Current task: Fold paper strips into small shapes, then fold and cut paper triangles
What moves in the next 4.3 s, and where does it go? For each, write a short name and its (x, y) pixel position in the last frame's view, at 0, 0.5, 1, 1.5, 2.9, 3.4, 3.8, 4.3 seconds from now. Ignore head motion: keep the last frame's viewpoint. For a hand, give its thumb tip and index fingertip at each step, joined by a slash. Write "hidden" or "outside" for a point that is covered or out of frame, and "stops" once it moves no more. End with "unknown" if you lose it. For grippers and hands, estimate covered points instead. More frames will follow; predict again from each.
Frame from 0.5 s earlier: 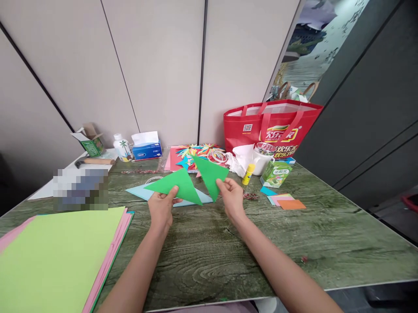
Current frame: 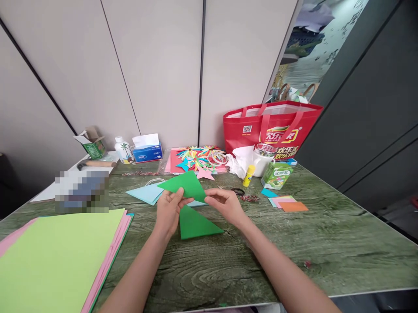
green paper square with diagonal crease: (185, 185) (189, 191) (196, 198) (200, 200) (197, 197) (200, 205) (205, 193) (198, 195)
left hand: (187, 189)/(181, 191) (180, 186)/(185, 184) (194, 198)/(191, 190) (196, 201)/(194, 193) (191, 195)/(191, 188) (195, 208)/(200, 200) (188, 195)/(190, 179) (188, 196)/(184, 188)
right hand: (205, 200)/(203, 197) (205, 202)/(212, 205) (212, 190)/(216, 199) (205, 203)/(206, 192) (209, 197)/(206, 194) (216, 186)/(211, 189) (216, 192)/(220, 183) (204, 211)/(202, 193)

